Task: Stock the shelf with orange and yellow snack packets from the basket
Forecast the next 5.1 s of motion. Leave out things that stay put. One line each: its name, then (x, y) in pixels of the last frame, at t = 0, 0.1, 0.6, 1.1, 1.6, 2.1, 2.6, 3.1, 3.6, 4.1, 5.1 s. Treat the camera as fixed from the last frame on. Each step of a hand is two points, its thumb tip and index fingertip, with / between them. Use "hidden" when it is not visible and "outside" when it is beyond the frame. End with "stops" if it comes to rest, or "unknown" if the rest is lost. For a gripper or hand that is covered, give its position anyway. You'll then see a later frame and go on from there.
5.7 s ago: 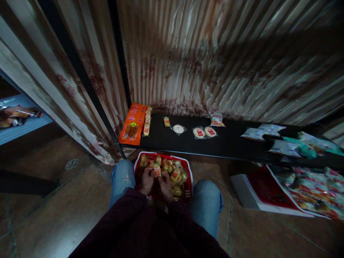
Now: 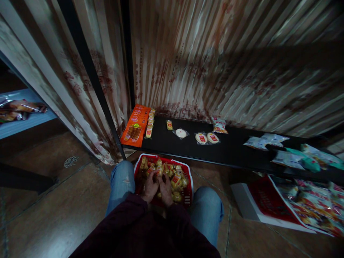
small yellow snack packet with red label: (160, 171) (160, 170) (159, 167) (157, 159) (154, 149) (151, 142) (150, 139) stops
left hand: (159, 179)/(158, 172) (159, 181)/(159, 172) (157, 176)/(156, 169) (155, 166)/(155, 159) (151, 155)/(152, 150) (148, 148)/(149, 142) (147, 145)/(147, 140) (149, 144)/(150, 140) (149, 143)/(149, 138) (149, 143)/(149, 138) (149, 148)/(149, 142)
right hand: (160, 175)/(160, 172) (161, 174)/(160, 171) (161, 172)/(160, 169) (158, 165)/(158, 160) (155, 154)/(155, 150) (152, 146)/(153, 142) (152, 142)/(152, 139) (152, 141)/(152, 138) (152, 140)/(153, 136) (151, 140)/(153, 136) (152, 142)/(153, 139)

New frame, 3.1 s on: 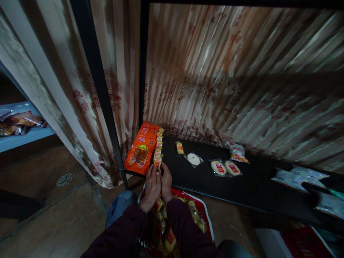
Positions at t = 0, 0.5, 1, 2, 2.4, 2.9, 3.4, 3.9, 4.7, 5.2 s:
small yellow snack packet with red label: hidden hidden hidden hidden hidden hidden hidden (158, 220) (161, 218) (164, 216)
left hand: (157, 173)/(157, 167) (157, 172)/(157, 165) (157, 172)/(157, 165) (157, 179)/(157, 170) (158, 191)/(159, 183) (159, 219)/(162, 211) (154, 229)/(157, 212) (155, 228)/(159, 211) (157, 220)/(160, 207) (160, 217)/(163, 205)
right hand: (160, 169)/(160, 164) (160, 168)/(161, 162) (159, 168)/(160, 161) (160, 171)/(161, 166) (161, 182)/(160, 176) (165, 215)/(160, 209) (162, 223)/(158, 214) (164, 223)/(162, 214) (164, 223)/(162, 210) (169, 220)/(168, 208)

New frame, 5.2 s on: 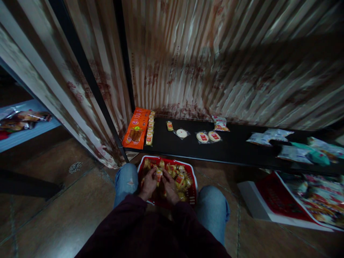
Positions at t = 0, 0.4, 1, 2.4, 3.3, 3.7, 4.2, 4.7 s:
small yellow snack packet with red label: (159, 175) (161, 170) (162, 168) (161, 166) (161, 167) stops
left hand: (156, 176)/(158, 168) (158, 176)/(160, 167) (160, 172)/(161, 166) (162, 170)/(162, 166) unknown
right hand: (162, 176)/(162, 170) (165, 170)/(165, 166) (166, 170)/(165, 165) (165, 171)/(164, 165) (165, 172)/(164, 167) (164, 171)/(163, 167) (165, 170)/(164, 167) (167, 173)/(167, 170)

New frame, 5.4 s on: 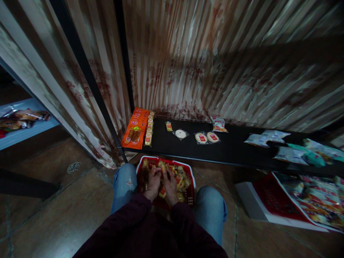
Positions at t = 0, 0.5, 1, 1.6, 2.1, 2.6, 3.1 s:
small yellow snack packet with red label: (163, 169) (165, 169) (166, 166) (166, 161) (166, 149) (165, 140) (163, 134)
left hand: (160, 174)/(162, 170) (161, 171)/(162, 171) (161, 173)/(163, 170) (161, 168)/(164, 165) (161, 159)/(165, 154) (161, 149)/(164, 145) (160, 144)/(163, 139)
right hand: (164, 171)/(164, 168) (167, 172)/(166, 169) (168, 171)/(166, 169) (167, 166)/(166, 164) (168, 154)/(168, 151) (167, 144)/(166, 142) (165, 139)/(165, 137)

